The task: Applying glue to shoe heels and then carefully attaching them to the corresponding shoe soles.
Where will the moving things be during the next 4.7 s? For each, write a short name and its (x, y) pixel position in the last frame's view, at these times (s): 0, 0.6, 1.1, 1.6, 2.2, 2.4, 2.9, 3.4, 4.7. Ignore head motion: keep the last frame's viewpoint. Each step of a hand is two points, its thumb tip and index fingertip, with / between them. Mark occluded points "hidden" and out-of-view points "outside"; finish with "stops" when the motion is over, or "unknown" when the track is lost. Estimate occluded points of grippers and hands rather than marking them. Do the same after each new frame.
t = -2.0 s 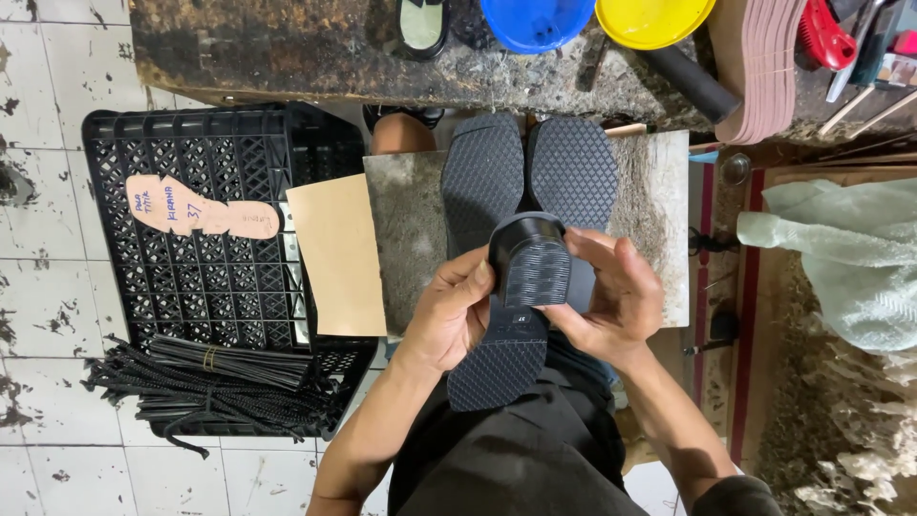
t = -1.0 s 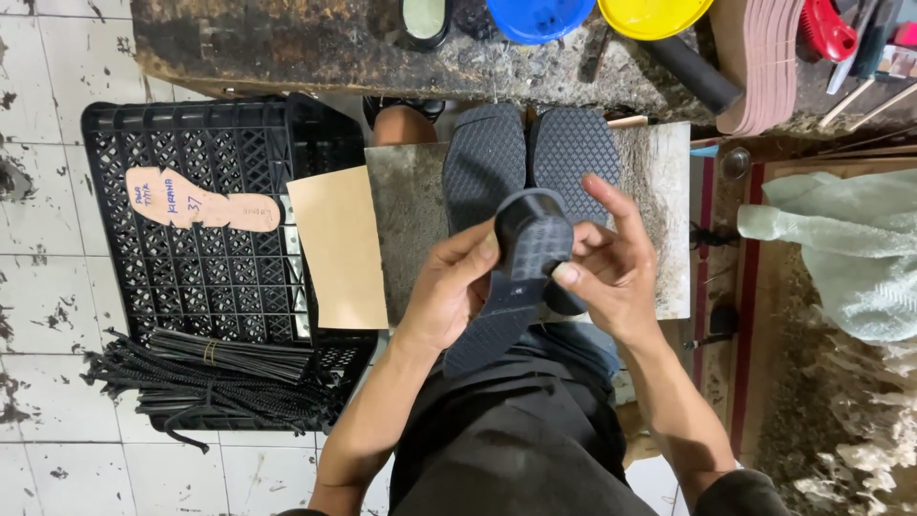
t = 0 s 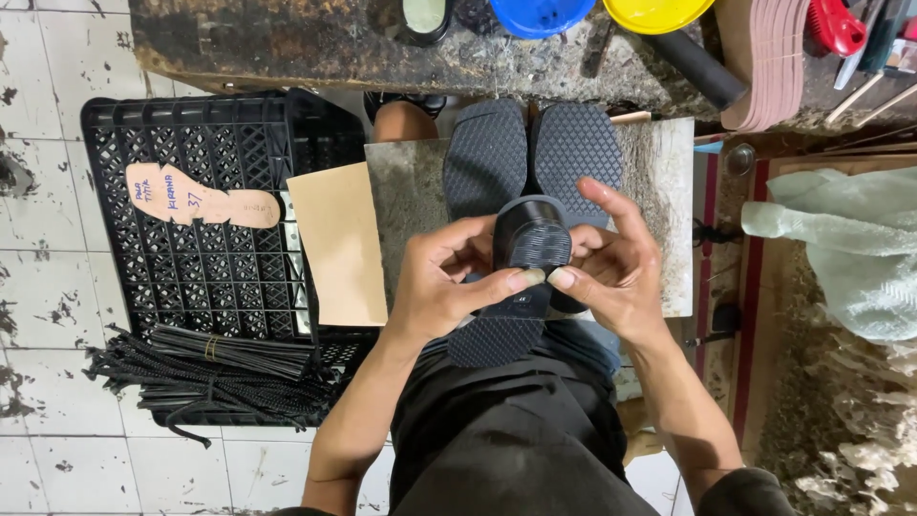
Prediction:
black block heel: (534, 241) (521, 183) (528, 191) (535, 218) (444, 100) outside outside outside hidden
black rubber sole: (506, 308) (511, 275) (513, 268) (513, 284) (425, 178) (333, 71) outside outside outside
left hand: (530, 284)/(519, 225) (526, 201)/(511, 177) (527, 225)/(514, 186) (533, 265)/(517, 207) (441, 156)/(415, 92) (389, 136)/(327, 41) outside outside (412, 121)/(436, 95)
right hand: (557, 275)/(592, 181) (546, 204)/(566, 146) (549, 222)/(581, 145) (555, 257)/(605, 157) (481, 124)/(512, 51) outside outside outside (485, 49)/outside

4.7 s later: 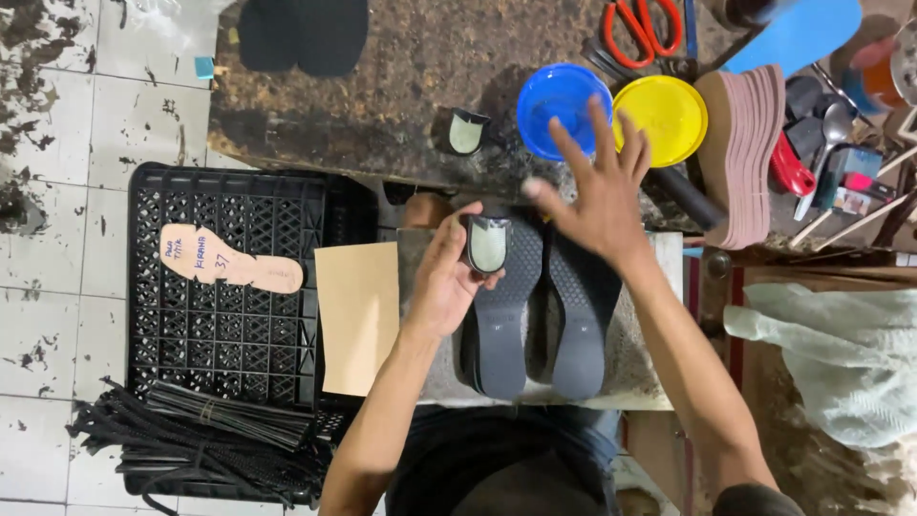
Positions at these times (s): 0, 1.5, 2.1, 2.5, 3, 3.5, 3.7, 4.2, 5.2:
black block heel: (487, 244) (544, 324) (554, 340) (562, 349) (545, 334) (539, 339) (538, 341) (540, 344) (580, 339)
left hand: (457, 227)/(476, 206) (513, 326)/(524, 285) (521, 347)/(532, 306) (528, 335)/(549, 303) (511, 317)/(535, 290) (505, 326)/(528, 293) (504, 329)/(528, 296) (509, 331)/(531, 298) (498, 357)/(458, 334)
right hand: (524, 180)/(549, 119) (545, 412)/(554, 325) (559, 431)/(586, 327) (568, 430)/(563, 329) (553, 427)/(562, 339) (561, 400)/(571, 324) (560, 403)/(573, 324) (562, 399)/(568, 318) (607, 364)/(606, 273)

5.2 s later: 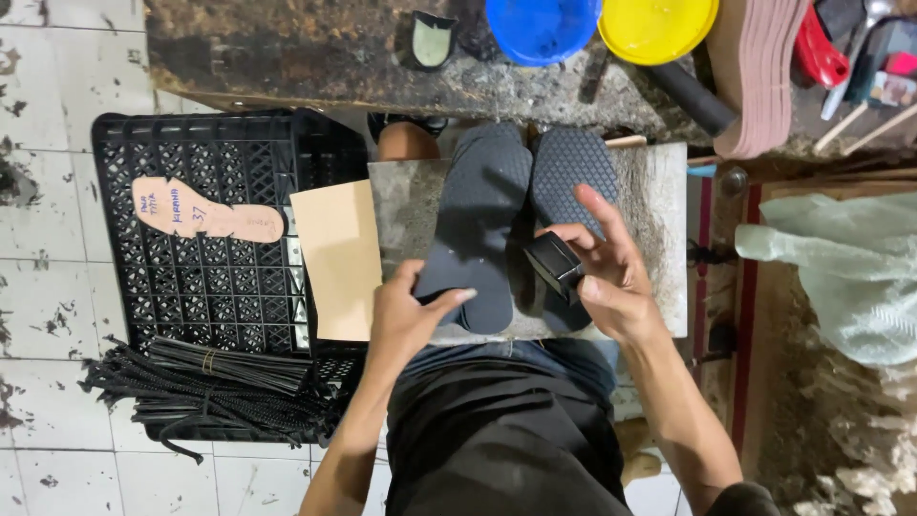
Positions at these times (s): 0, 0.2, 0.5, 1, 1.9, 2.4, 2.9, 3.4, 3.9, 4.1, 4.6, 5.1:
black block heel: (555, 264) (552, 258) (572, 264) (547, 265) (540, 255) (535, 261) (538, 265) (533, 234) (525, 220) (523, 222) (525, 227) (532, 246)
black rubber sole: (470, 229) (425, 224) (427, 259) (506, 322) (509, 318) (511, 324) (513, 326) (517, 303) (514, 289) (514, 289) (514, 296) (516, 306)
left hand: (474, 292)/(434, 271) (401, 262)/(392, 261) (370, 204)/(397, 180) (490, 242)/(516, 218) (502, 261)/(525, 233) (495, 273)/(517, 239) (498, 280)/(520, 251) (507, 240)/(534, 213) (514, 245)/(509, 214) (515, 245)/(507, 217) (518, 256)/(506, 222) (525, 289)/(518, 243)
right hand: (582, 289)/(584, 188) (582, 282)/(585, 187) (608, 291)/(604, 189) (539, 314)/(638, 218) (533, 297)/(631, 209) (538, 300)/(636, 230) (545, 303)/(635, 243) (575, 256)/(593, 183) (550, 242)/(566, 176) (549, 244)/(565, 176) (549, 253)/(569, 179) (554, 279)/(586, 186)

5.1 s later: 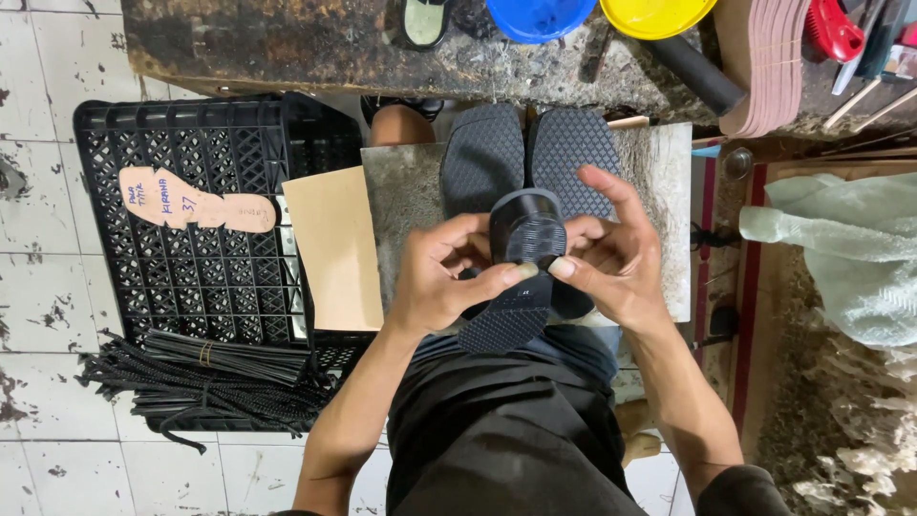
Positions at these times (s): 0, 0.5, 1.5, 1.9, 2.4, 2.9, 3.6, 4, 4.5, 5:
black block heel: (530, 232) (521, 208) outside outside outside hidden hidden hidden hidden hidden
black rubber sole: (513, 297) (513, 285) (389, 97) outside outside outside outside outside outside hidden
black block heel: (424, 22) (424, 22) (424, 22) (424, 22) (424, 22) (424, 22) (428, 69) (466, 175) (515, 250) (511, 276)
left hand: (524, 277)/(515, 229) (515, 238)/(508, 207) (445, 206)/(383, 101) outside outside outside (448, 80)/outside (472, 184)/(465, 132) (476, 265)/(485, 222) (475, 295)/(485, 244)
right hand: (553, 267)/(586, 168) (548, 234)/(575, 158) (442, 4)/outside outside outside outside (485, 47)/outside (510, 81)/(541, 12) (497, 369)/(497, 256) (514, 375)/(523, 273)

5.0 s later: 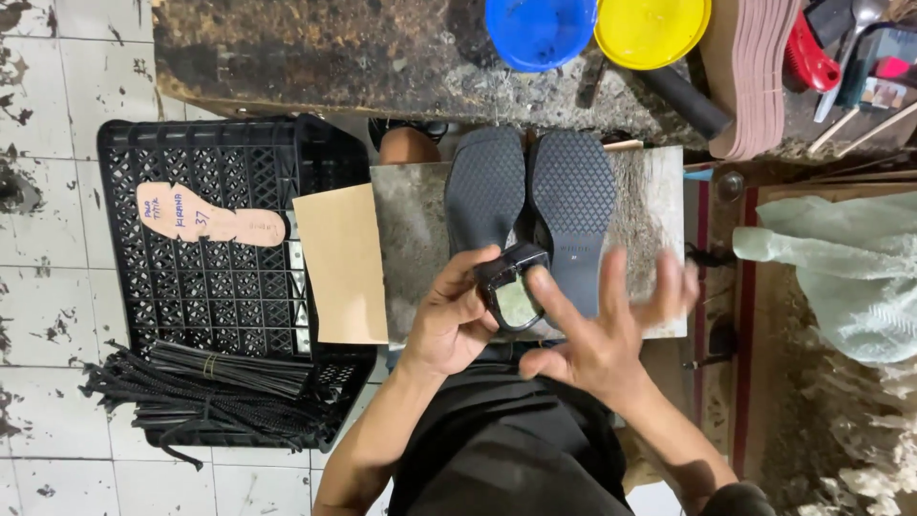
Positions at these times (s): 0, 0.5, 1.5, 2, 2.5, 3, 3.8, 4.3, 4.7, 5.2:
black block heel: (513, 288) (517, 287) (490, 234) (517, 275) (515, 277) (513, 286) (519, 346) (551, 272) (567, 261) (553, 268)
black rubber sole: (483, 198) (483, 198) (483, 198) (483, 198) (483, 198) (483, 198) (483, 198) (468, 230) (405, 274) (499, 318)
left hand: (479, 302)/(490, 254) (484, 294)/(497, 251) (446, 230)/(468, 187) (472, 268)/(489, 224) (469, 264)/(499, 230) (475, 276)/(500, 237) (503, 352)/(524, 261) (469, 295)/(430, 279) (351, 256)/(340, 235) (481, 238)/(501, 217)
right hand: (516, 376)/(526, 277) (515, 375)/(541, 265) (602, 233)/(541, 208) (509, 396)/(496, 311) (527, 376)/(517, 299) (514, 363)/(524, 263) (547, 361)/(508, 254) (574, 288)/(579, 190) (594, 288)/(610, 185) (549, 312)/(664, 202)

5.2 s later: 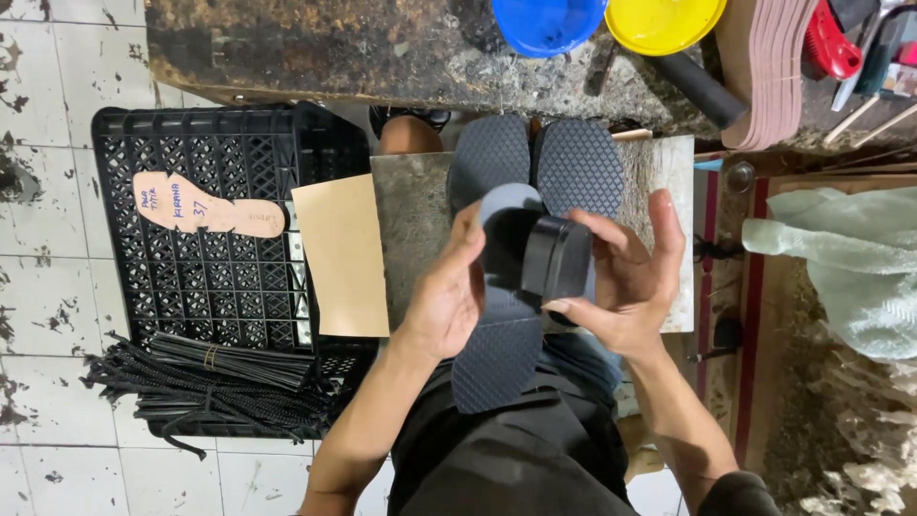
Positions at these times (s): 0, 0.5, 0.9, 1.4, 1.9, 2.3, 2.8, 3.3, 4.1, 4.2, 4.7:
black block heel: (556, 259) (543, 264) (544, 263) (539, 270) (539, 268) (527, 235) (522, 223) (529, 242) (522, 209) (521, 206) (513, 198)
black rubber sole: (500, 312) (511, 325) (513, 322) (515, 330) (511, 330) (511, 307) (514, 290) (516, 300) (512, 285) (511, 283) (503, 275)
left hand: (482, 229)/(503, 207) (500, 263)/(530, 242) (500, 263)/(528, 238) (501, 280)/(526, 250) (500, 279)/(527, 249) (500, 239)/(533, 214) (519, 243)/(513, 222) (526, 275)/(515, 239) (517, 224)/(506, 210) (516, 221)/(506, 207) (510, 212)/(498, 199)
right hand: (551, 306)/(675, 191) (539, 304)/(667, 212) (535, 300)/(654, 210) (543, 308)/(664, 243) (543, 308)/(651, 241) (581, 257)/(594, 182) (549, 248)/(571, 182) (553, 275)/(584, 185) (548, 231)/(568, 168) (549, 225)/(569, 164) (540, 219)/(564, 157)

